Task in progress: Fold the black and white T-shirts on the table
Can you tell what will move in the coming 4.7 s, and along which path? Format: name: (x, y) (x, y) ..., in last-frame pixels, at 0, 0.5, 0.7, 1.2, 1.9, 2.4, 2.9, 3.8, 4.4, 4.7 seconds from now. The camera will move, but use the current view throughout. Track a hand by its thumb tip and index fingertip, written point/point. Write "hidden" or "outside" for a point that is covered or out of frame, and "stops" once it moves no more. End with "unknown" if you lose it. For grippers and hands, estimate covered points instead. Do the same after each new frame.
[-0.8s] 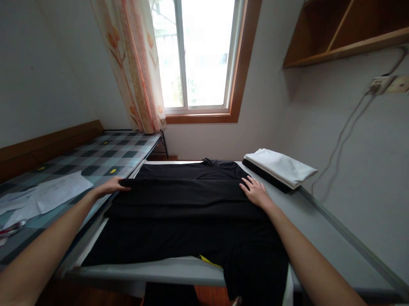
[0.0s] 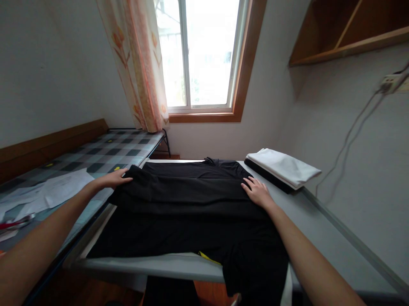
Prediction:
plain black T-shirt: (189, 196) (204, 195) (204, 196) (205, 196) (202, 197) (201, 197) (201, 191) stops
left hand: (136, 179)/(133, 175) (181, 190)/(179, 186) (182, 190)/(182, 184) (194, 189)/(192, 179) (165, 175)/(160, 174) (166, 176)/(160, 177) (175, 181)/(173, 173) (175, 194)/(182, 189) (176, 191)/(180, 188) (180, 189)/(180, 185)
right hand: (243, 184)/(243, 179) (243, 184)/(244, 179) (243, 184)/(243, 179) (243, 184)/(244, 178) (211, 179)/(213, 180) (212, 177)/(213, 178) (194, 176)/(195, 172) (239, 179)/(246, 176) (240, 180)/(242, 179) (239, 184)/(242, 182)

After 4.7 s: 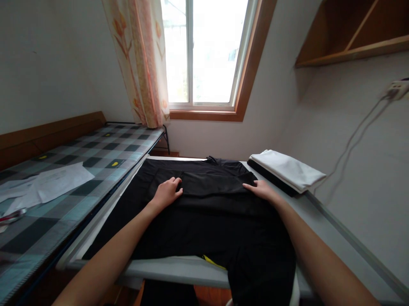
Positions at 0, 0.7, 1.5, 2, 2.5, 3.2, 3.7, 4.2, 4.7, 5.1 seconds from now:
plain black T-shirt: (204, 193) (206, 192) (189, 190) stops
left hand: (182, 189)/(182, 184) (191, 190)/(190, 189) (184, 191)/(184, 186) (183, 189)/(186, 187) (187, 188)/(189, 189) (162, 174)/(158, 182) (163, 177)/(156, 181) (178, 184)/(174, 173) (182, 188)/(181, 177) (184, 189)/(183, 177)
right hand: (242, 185)/(245, 184) (243, 180)/(245, 181) (197, 183)/(198, 174) (198, 171)/(200, 170) (189, 183)/(190, 175) (215, 182)/(220, 185) (215, 185)/(221, 178) (210, 183)/(211, 172) (187, 200)/(187, 189) (188, 202)/(186, 188)

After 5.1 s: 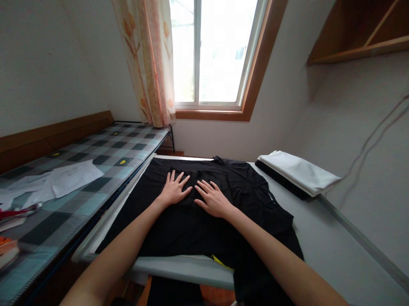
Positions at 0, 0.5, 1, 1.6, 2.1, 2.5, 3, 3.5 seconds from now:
plain black T-shirt: (194, 190) (198, 191) (198, 191) (230, 192) (207, 187) (209, 189) (208, 188) (242, 186)
left hand: (191, 188)/(190, 176) (192, 189)/(191, 177) (192, 189)/(190, 176) (200, 197)/(202, 186) (197, 184)/(196, 177) (195, 188)/(196, 177) (197, 187)/(197, 178) (200, 193)/(203, 192)
right hand: (195, 201)/(194, 187) (225, 182)/(229, 180) (221, 184)/(223, 181) (256, 184)/(259, 179) (210, 193)/(207, 184) (220, 187)/(223, 191) (219, 194)/(223, 184) (252, 184)/(252, 183)

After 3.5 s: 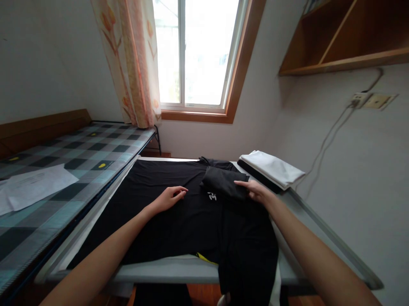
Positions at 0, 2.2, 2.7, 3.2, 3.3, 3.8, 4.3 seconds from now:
plain black T-shirt: (225, 184) (275, 164) stops
black LIFE print T-shirt: (184, 209) (184, 209) (184, 209) (184, 209) (192, 206) (189, 194) (188, 185)
white T-shirt: (84, 231) (84, 231) (84, 231) (84, 231) (84, 231) (269, 268) (255, 249)
right hand: (234, 182)/(235, 180) (237, 184)/(235, 185) (237, 185)/(235, 186) (233, 189)/(231, 187) (228, 194)/(226, 188) (219, 196)/(216, 185) (225, 186)/(222, 183)

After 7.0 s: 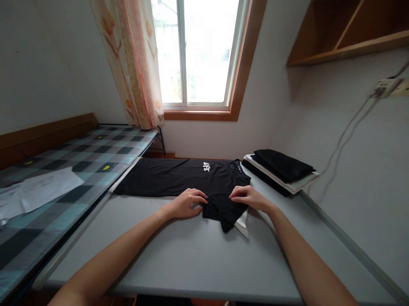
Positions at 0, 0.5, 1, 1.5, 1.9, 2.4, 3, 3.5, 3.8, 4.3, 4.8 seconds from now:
white T-shirt: (242, 224) (242, 224) (242, 224) (242, 224) (242, 224) (242, 224) (242, 224) (242, 224) (242, 224) (231, 211) (233, 213)
left hand: (201, 209)/(208, 205) (202, 204)/(202, 203) (204, 200)/(203, 199) (197, 188)/(198, 177) (197, 192)/(201, 191) (199, 192)/(201, 192) (206, 200)/(205, 199) (206, 202)/(206, 202) (193, 185)/(193, 184) (183, 185)/(181, 174) (183, 186)/(181, 175)
right hand: (231, 200)/(231, 201) (233, 211)/(236, 210) (231, 220)/(232, 217) (226, 171)/(226, 172) (228, 182)/(230, 182) (235, 182)/(235, 183) (211, 193)/(210, 183) (214, 189)/(214, 179) (212, 190)/(210, 181) (221, 186)/(223, 177) (223, 188)/(224, 178)

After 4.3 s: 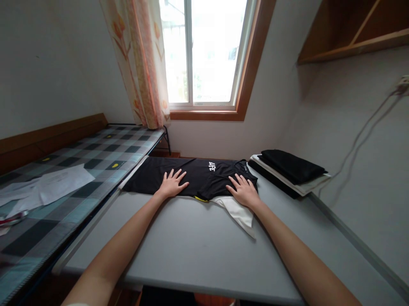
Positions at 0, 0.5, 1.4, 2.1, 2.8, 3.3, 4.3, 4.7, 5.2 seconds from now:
black LIFE print T-shirt: (194, 177) (193, 179) (192, 192) (191, 193) (191, 193) (191, 193) (192, 192) (192, 191) (192, 179)
white T-shirt: (236, 211) (238, 213) (253, 247) stops
left hand: (188, 184)/(186, 173) (188, 185)/(186, 174) (186, 208)/(184, 191) (117, 226)/(117, 220) (109, 224)/(117, 221) (112, 215)/(111, 216) (115, 208)/(117, 202) (114, 199)/(114, 195) (135, 171)/(135, 172)
right hand: (226, 186)/(229, 177) (228, 188)/(230, 178) (237, 209)/(236, 195) (268, 224)/(266, 223) (273, 224)/(263, 220) (272, 214)/(267, 212) (269, 210)/(264, 209) (269, 209)/(264, 208) (255, 184)/(251, 183)

